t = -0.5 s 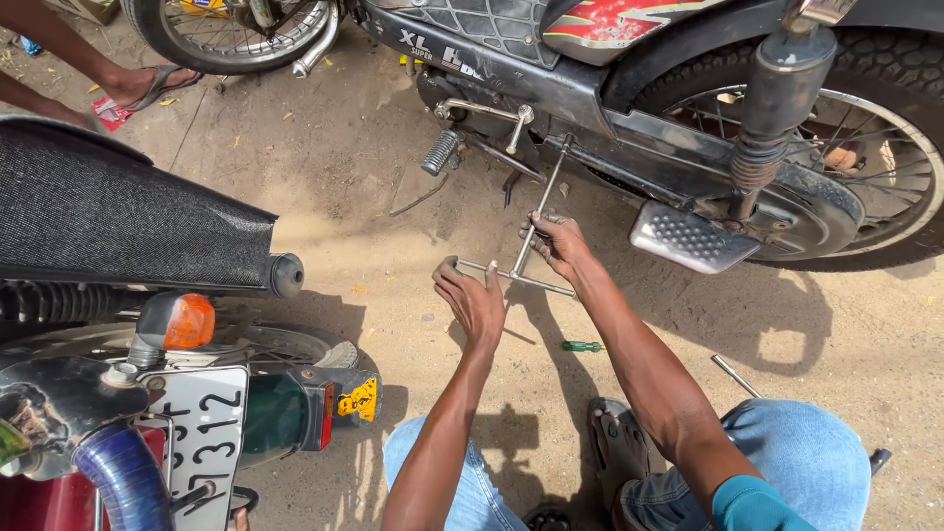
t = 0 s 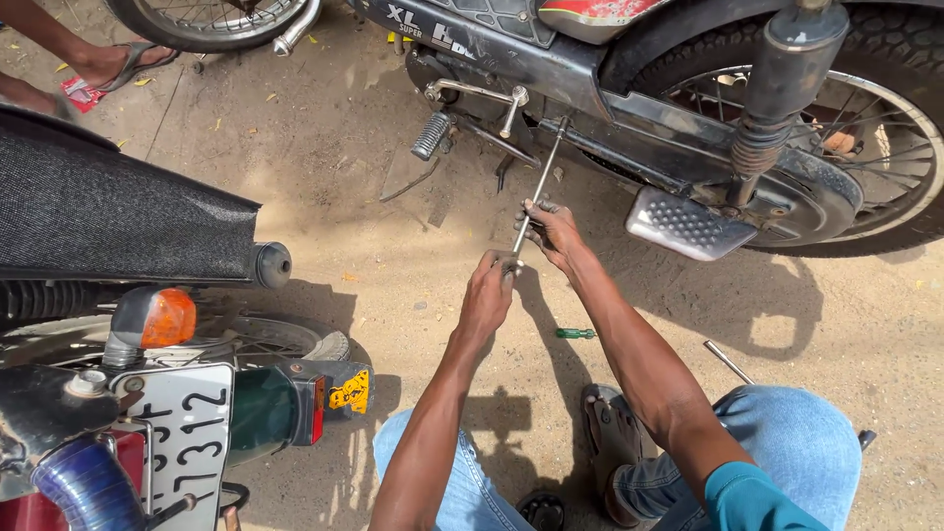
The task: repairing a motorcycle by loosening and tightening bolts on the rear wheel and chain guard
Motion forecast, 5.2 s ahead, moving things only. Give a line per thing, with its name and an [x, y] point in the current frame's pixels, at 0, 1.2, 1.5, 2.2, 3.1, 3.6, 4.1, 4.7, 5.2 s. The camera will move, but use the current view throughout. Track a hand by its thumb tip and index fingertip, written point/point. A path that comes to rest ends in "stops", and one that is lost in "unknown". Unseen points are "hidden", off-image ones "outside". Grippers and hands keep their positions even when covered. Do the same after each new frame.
metal T-handle socket wrench: [537, 196] [535, 206] [537, 194] [528, 206] [516, 210] [506, 204] [507, 203] [509, 248] [520, 252]
left hand: [510, 275]/[513, 264] [477, 255]/[453, 248] [502, 263]/[499, 250] [475, 262]/[461, 237] [464, 263]/[464, 258] [440, 247]/[451, 247] [447, 244]/[426, 230] [520, 182]/[514, 174] [516, 179]/[511, 178]
right hand: [529, 202]/[523, 205] [538, 198]/[531, 197] [538, 187]/[535, 192] [529, 197]/[526, 203] [515, 202]/[513, 206] [512, 187]/[504, 191] [503, 190]/[506, 201] [499, 256]/[500, 249] [517, 263]/[520, 266]

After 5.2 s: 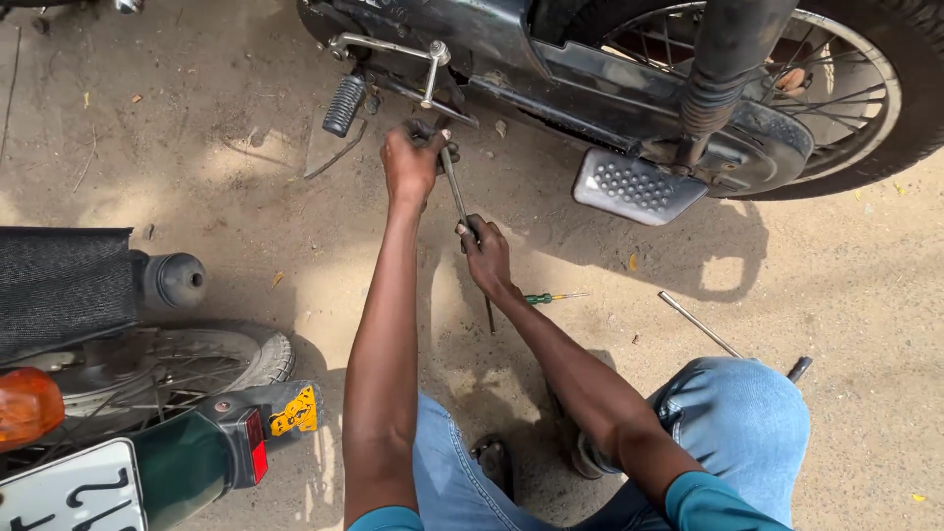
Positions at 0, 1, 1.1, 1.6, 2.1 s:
metal T-handle socket wrench: [462, 214] [517, 150] [501, 149] [509, 144] [521, 142]
left hand: [441, 130]/[436, 130] [449, 135]/[452, 123] [447, 134]/[450, 122] [452, 138]/[455, 122] [459, 139]/[457, 130]
right hand: [462, 225]/[465, 227] [480, 154]/[484, 152] [464, 149]/[471, 139] [467, 142]/[471, 138] [471, 142]/[478, 134]

